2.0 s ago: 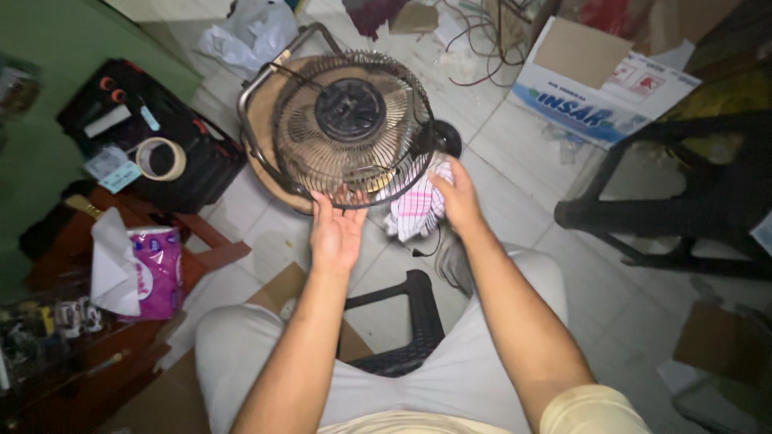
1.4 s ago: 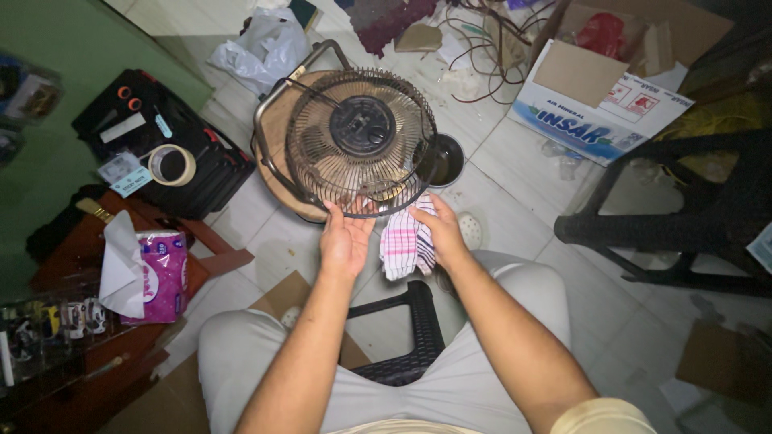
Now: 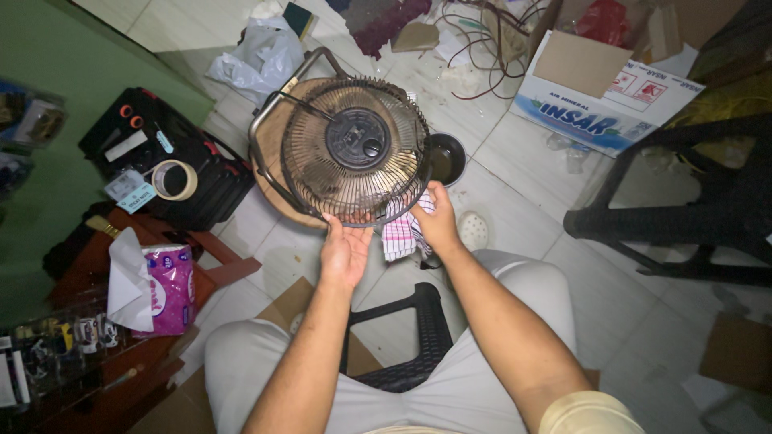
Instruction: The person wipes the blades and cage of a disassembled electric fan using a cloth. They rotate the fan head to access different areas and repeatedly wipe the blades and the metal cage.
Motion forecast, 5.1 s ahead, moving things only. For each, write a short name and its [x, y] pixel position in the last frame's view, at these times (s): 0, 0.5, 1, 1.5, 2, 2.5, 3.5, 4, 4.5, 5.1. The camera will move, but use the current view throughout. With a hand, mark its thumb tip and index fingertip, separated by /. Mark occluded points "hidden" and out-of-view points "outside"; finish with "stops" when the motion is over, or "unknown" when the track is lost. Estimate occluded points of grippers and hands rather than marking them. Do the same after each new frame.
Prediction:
white and pink checked cloth: [404, 231] [401, 235] [396, 216] [398, 196] [395, 193] [400, 198] [394, 193] stops
right hand: [408, 203]/[417, 188] [408, 202]/[414, 191] [403, 189]/[420, 176] [401, 165]/[419, 153] [408, 159]/[428, 160] [413, 167]/[430, 168] [433, 156]/[422, 146] [432, 157]/[428, 149] [438, 155]/[427, 146] [430, 155]/[427, 153]

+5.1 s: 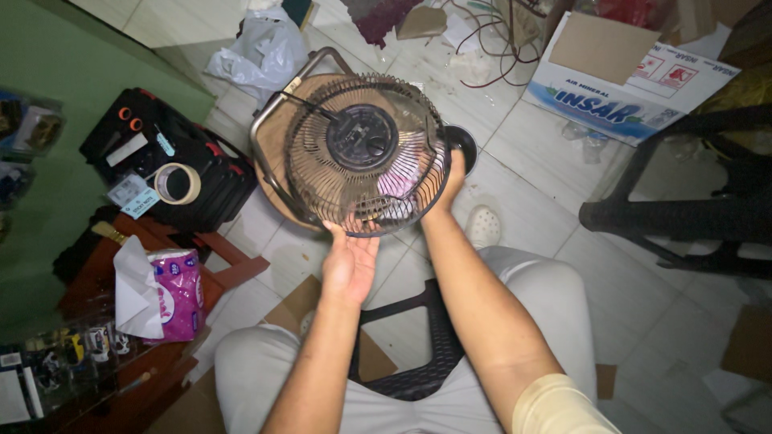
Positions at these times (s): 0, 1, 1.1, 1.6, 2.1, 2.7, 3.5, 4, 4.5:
white and pink checked cloth: [399, 188] [400, 192] [403, 191] [405, 190] [394, 196] [404, 191] [415, 201] [399, 220] [397, 222]
left hand: [327, 221]/[357, 206] [325, 222]/[354, 208] [325, 221]/[356, 209] [319, 220]/[348, 209] [318, 220]/[350, 210] [313, 220]/[343, 213] [301, 215]/[330, 210] [297, 213]/[328, 203] [296, 216]/[319, 205]
right hand: [437, 149]/[434, 148] [437, 153]/[426, 148] [430, 148]/[432, 149] [441, 146]/[438, 150] [421, 160]/[415, 149] [424, 157]/[431, 153] [416, 169]/[434, 136] [410, 184]/[412, 177] [405, 190]/[408, 183]

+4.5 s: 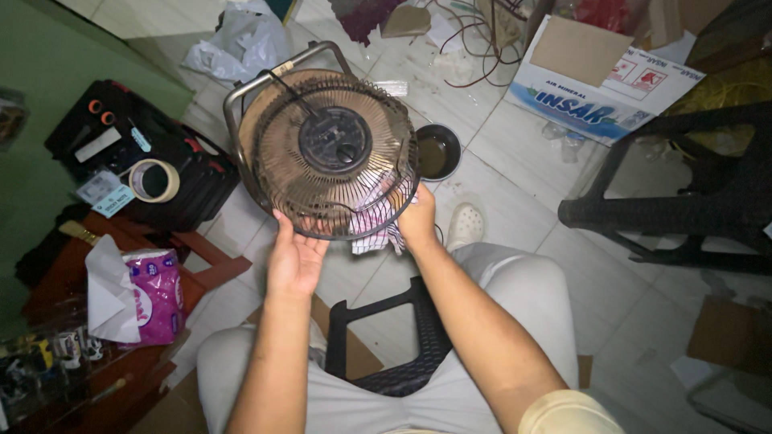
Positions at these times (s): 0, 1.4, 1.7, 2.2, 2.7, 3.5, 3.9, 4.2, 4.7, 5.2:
electric fan with metal wire cage: [333, 152] [334, 149] [334, 151] [336, 150] [335, 150] [333, 145] [334, 148] [332, 147] [325, 146] [317, 145]
white and pink checked cloth: [379, 219] [383, 260] [399, 256] [401, 245] [403, 230] [412, 219] [413, 221] [412, 221] [404, 204] [410, 190]
left hand: [276, 214]/[299, 203] [317, 218]/[320, 209] [319, 216]/[328, 211] [322, 215]/[335, 208] [322, 216]/[333, 210] [314, 219]/[308, 196] [314, 215]/[332, 204] [303, 231]/[339, 205] [305, 216]/[325, 205] [286, 212]/[311, 199]
right hand: [386, 187]/[389, 180] [360, 245]/[356, 224] [378, 237]/[375, 216] [398, 207]/[394, 192] [409, 191]/[408, 179] [422, 172]/[415, 160] [420, 176]/[413, 166] [421, 178]/[413, 168] [423, 187]/[418, 157] [405, 197]/[408, 169]

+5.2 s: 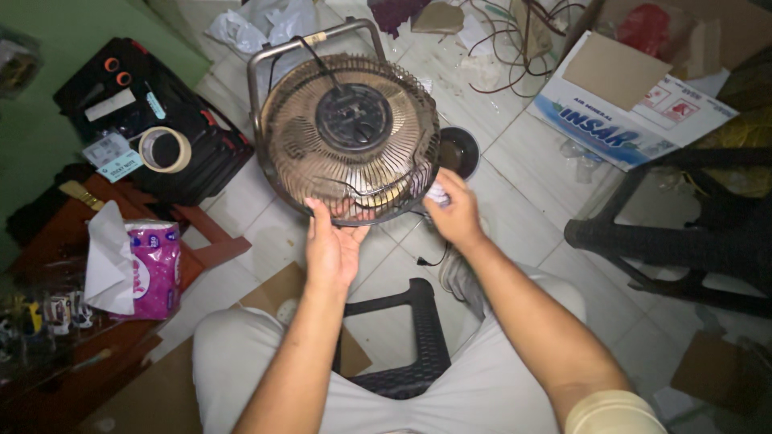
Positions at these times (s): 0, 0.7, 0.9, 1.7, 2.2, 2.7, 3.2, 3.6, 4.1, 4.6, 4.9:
white and pink checked cloth: [432, 190] [434, 186] [435, 179] [432, 178] [436, 174] [437, 171] [436, 171] [435, 172] [430, 177] [433, 174] [434, 172]
right hand: [426, 197]/[432, 170] [392, 192]/[382, 166] [387, 199]/[368, 174] [372, 211]/[347, 185] [362, 205]/[346, 176] [356, 213]/[346, 172] [360, 204]/[342, 172] [356, 218]/[339, 188] [351, 218]/[335, 184] [351, 217]/[335, 182] [360, 202]/[339, 173]

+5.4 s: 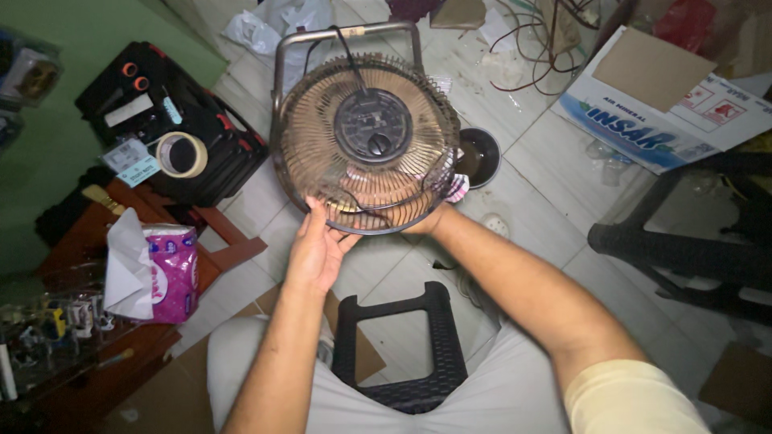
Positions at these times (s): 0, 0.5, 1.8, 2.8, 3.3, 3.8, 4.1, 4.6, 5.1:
electric fan with metal wire cage: [367, 139] [369, 139] [372, 135] [366, 133] [357, 119] [356, 118] [358, 117] [393, 113] [382, 116]
white and pink checked cloth: [451, 186] [449, 187] [451, 189] [443, 192] [441, 184] [427, 185] [430, 179] [476, 176] [464, 181]
left hand: [310, 201]/[337, 194] [311, 201]/[338, 194] [313, 199]/[339, 193] [307, 188]/[339, 190] [296, 173]/[329, 170] [317, 175]/[351, 178] [321, 172]/[353, 178] [341, 170]/[370, 167] [336, 180]/[364, 164]
right hand: [369, 220]/[350, 192] [364, 224]/[346, 190] [358, 219]/[347, 177] [369, 201]/[354, 166] [411, 223]/[381, 198] [433, 208]/[409, 180] [439, 207]/[407, 174] [457, 207]/[431, 173] [442, 207]/[426, 171]

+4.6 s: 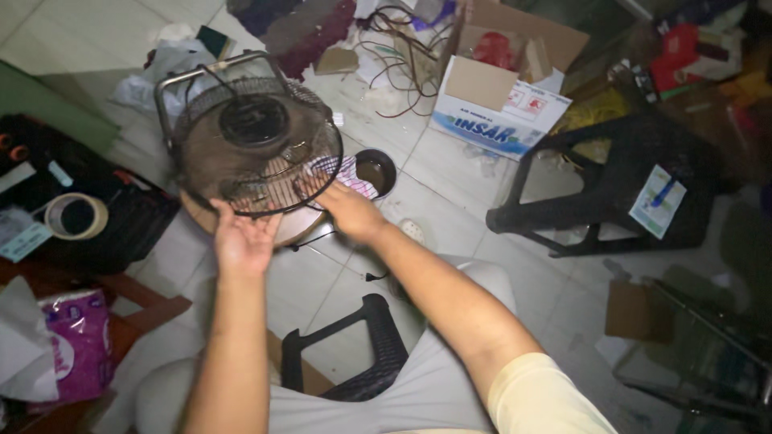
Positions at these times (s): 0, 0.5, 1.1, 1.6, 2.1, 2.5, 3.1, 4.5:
electric fan with metal wire cage: [255, 140] [245, 143] [249, 143] [247, 143] [239, 146] [238, 143] [237, 136] [232, 140]
white and pink checked cloth: [341, 178] [331, 184] [331, 187] [323, 183] [315, 193] [319, 201] [309, 216] [300, 201]
right hand: [334, 210]/[301, 184] [320, 212]/[294, 181] [317, 213]/[287, 185] [317, 215]/[281, 191] [325, 216]/[299, 183] [330, 211]/[314, 179] [311, 200]/[322, 186] [304, 203]/[301, 180]

